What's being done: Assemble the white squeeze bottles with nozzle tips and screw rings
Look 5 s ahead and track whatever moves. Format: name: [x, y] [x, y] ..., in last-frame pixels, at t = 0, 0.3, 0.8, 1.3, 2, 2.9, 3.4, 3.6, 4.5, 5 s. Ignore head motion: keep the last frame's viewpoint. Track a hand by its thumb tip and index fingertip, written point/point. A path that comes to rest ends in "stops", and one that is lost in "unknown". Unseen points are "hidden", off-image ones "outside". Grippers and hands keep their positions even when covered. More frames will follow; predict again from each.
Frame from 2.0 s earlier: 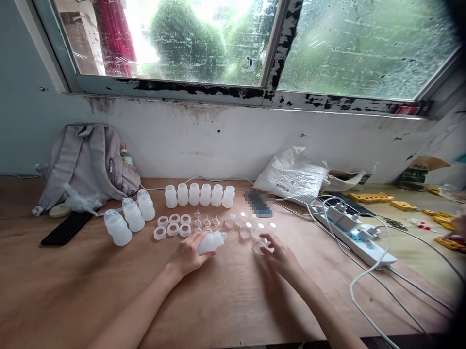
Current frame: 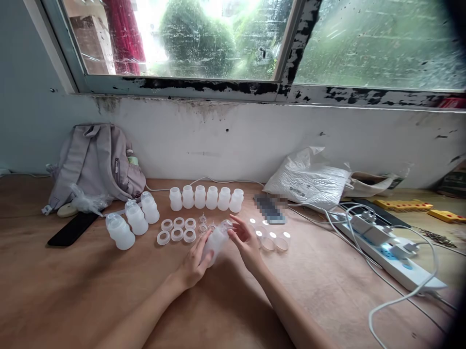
white bottle with nozzle and ring: [215, 243] [217, 248] [230, 262] [168, 200] [164, 204] stops
clear bottle cap: [224, 229] [215, 234] [217, 234] [164, 186] hidden [160, 190] stops
white screw ring: [189, 236] [189, 236] [189, 236] [189, 236] [189, 236] [208, 247] [211, 253] [212, 256] [216, 248] [214, 249]
clear nozzle tip: [214, 238] [214, 238] [214, 238] [214, 238] [214, 238] [211, 258] [211, 254] [212, 257] [216, 248] [215, 248]
left hand: [211, 251]/[213, 230] [219, 261]/[212, 230] [219, 240]/[216, 224] [171, 186]/[164, 183] [167, 189]/[163, 181] [208, 253]/[209, 239] [214, 263]/[218, 247] [215, 268]/[217, 249] [210, 241]/[213, 240] [216, 255]/[218, 249]
right hand: [230, 230]/[229, 217] [234, 232]/[229, 221] [237, 228]/[233, 223] [236, 228]/[232, 224] [226, 234]/[223, 230] [221, 244]/[218, 239] [221, 242]/[218, 241] [220, 242]/[217, 241] [217, 245]/[219, 246] [219, 249]/[222, 248]

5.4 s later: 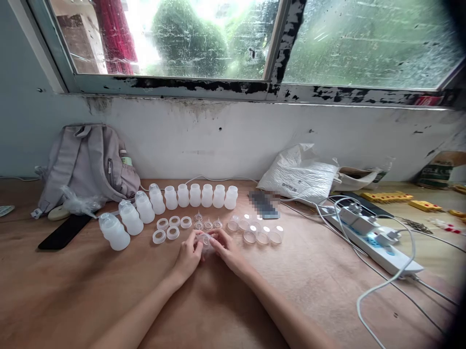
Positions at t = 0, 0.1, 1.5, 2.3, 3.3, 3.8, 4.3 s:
white squeeze bottle: [171, 198] [171, 198] [173, 202] [205, 240] [205, 245] [205, 252] [207, 255]
white screw ring: [205, 239] [202, 239] [217, 226] [217, 231] [217, 240] stops
clear nozzle tip: [206, 240] [207, 239] [222, 225] [223, 229] [224, 237] [219, 232] [220, 231]
left hand: [203, 241]/[206, 237] [203, 237]/[205, 235] [176, 202]/[175, 200] [211, 250]/[208, 231] [211, 256]/[212, 233] [214, 251]/[212, 249] [215, 249]/[216, 251]
right hand: [211, 240]/[209, 237] [213, 237]/[210, 237] [225, 227]/[226, 233] [229, 226]/[228, 228] [226, 228]/[234, 241] [220, 237]/[215, 229] [221, 239]/[214, 227]

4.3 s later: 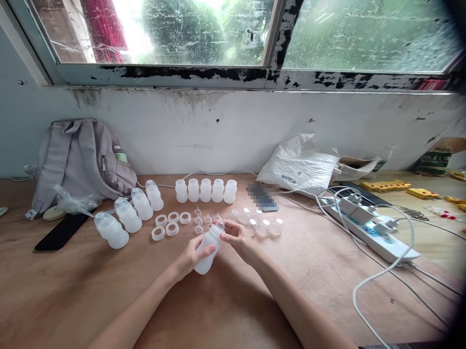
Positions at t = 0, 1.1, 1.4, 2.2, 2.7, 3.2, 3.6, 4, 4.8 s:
white squeeze bottle: [207, 252] [205, 245] [206, 245] [207, 248] [206, 248] [212, 246] [203, 248] [201, 255] [168, 193]
clear bottle cap: [233, 217] [225, 231] [224, 231] [221, 231] [220, 237] [223, 233] [205, 235] [196, 236] [165, 180]
left hand: [215, 244]/[216, 247] [212, 243]/[210, 239] [214, 244]/[211, 241] [214, 248]/[212, 236] [216, 250]/[213, 239] [216, 250]/[215, 235] [209, 258]/[203, 238] [204, 252]/[191, 221] [173, 185]/[167, 177]
right hand: [220, 235]/[213, 222] [227, 224]/[223, 221] [223, 227]/[222, 220] [227, 220]/[228, 226] [226, 224]/[224, 233] [226, 226]/[221, 227] [235, 222]/[228, 224] [231, 223]/[226, 226] [226, 225]/[222, 227]

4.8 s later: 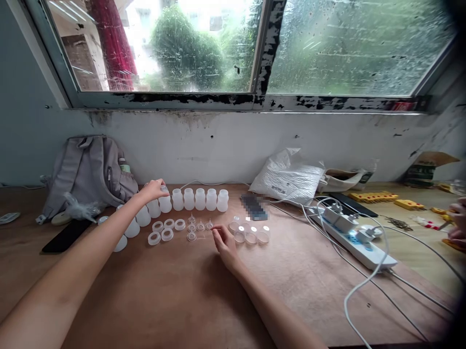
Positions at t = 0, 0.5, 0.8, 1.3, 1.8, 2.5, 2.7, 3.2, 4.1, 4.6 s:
white screw ring: [167, 235] [167, 235] [167, 235] [167, 235] [173, 232] [201, 236] [205, 238] [206, 239] [204, 240] [197, 240]
clear nozzle tip: [210, 226] [210, 226] [210, 226] [211, 228] [216, 228] [207, 236] [206, 236] [208, 238] [205, 239] hidden
left hand: [170, 194]/[165, 187] [169, 193]/[165, 188] [174, 199]/[172, 190] [172, 237]/[173, 229] [177, 232]/[179, 231] [196, 230]/[202, 228] [199, 234]/[205, 234] [202, 239]/[207, 236] [201, 241]/[206, 234] [200, 236]/[204, 240]
right hand: [214, 230]/[212, 232] [206, 237]/[204, 237] [211, 235]/[207, 230] [214, 234]/[210, 226] [217, 231]/[213, 226] [207, 239]/[208, 233] [207, 239]/[207, 233] [208, 242]/[209, 241] [205, 241]/[206, 238] [202, 241]/[203, 249]

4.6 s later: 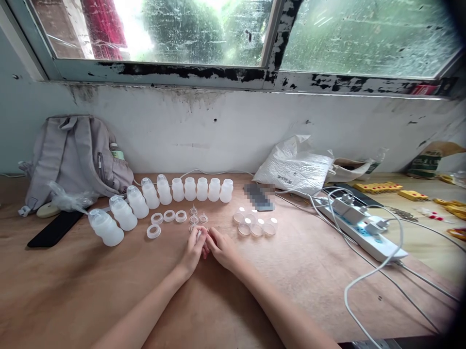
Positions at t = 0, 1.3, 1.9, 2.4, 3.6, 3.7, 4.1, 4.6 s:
white squeeze bottle: [178, 189] [177, 188] [184, 206] [201, 233] [195, 238] [196, 243] [200, 246] [203, 248]
white screw ring: [202, 234] [207, 222] [212, 218] [211, 222] [207, 224] [209, 228] [213, 228] [214, 227]
left hand: [204, 230]/[208, 234] [187, 201]/[186, 190] [181, 208]/[181, 203] [207, 242]/[198, 221] [198, 233]/[203, 231] [199, 233]/[206, 235] [208, 240]/[212, 234] [207, 241]/[214, 246]
right hand: [206, 235]/[207, 243] [214, 228]/[215, 234] [220, 222]/[217, 224] [222, 222]/[220, 222] [218, 231]/[214, 211] [217, 234]/[211, 214] [213, 231]/[209, 221] [218, 228]/[209, 218]

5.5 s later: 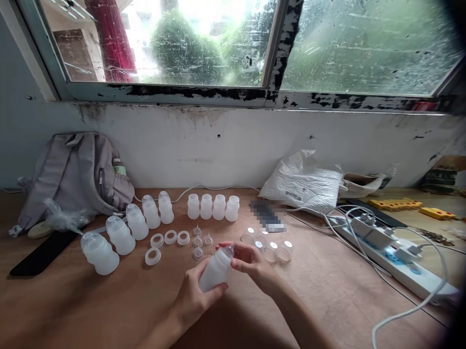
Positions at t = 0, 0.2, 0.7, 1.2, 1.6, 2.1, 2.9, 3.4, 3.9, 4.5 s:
white squeeze bottle: [215, 270] [212, 270] [210, 267] [210, 265] [210, 264] [217, 265] [196, 221] [179, 207] stops
clear bottle cap: [164, 198] [164, 198] [164, 198] [164, 198] [164, 198] [164, 198] [174, 195] [178, 194] stops
clear bottle cap: [257, 248] [257, 248] [238, 243] [225, 254] [223, 255] [224, 253] [193, 205] [178, 194] stops
left hand: [226, 283]/[223, 267] [221, 280]/[217, 260] [214, 278]/[212, 255] [214, 277]/[212, 253] [214, 275]/[211, 253] [220, 280]/[214, 248] [197, 209]/[191, 201] [182, 195]/[177, 192] [189, 227]/[189, 221] [189, 244]/[189, 232]
right hand: [231, 256]/[222, 245] [251, 236]/[249, 233] [243, 236]/[240, 236] [231, 246]/[229, 248] [229, 246]/[226, 249] [232, 251]/[225, 234] [239, 237]/[232, 233] [227, 244]/[223, 243] [212, 266]/[206, 254] [205, 272]/[197, 256]

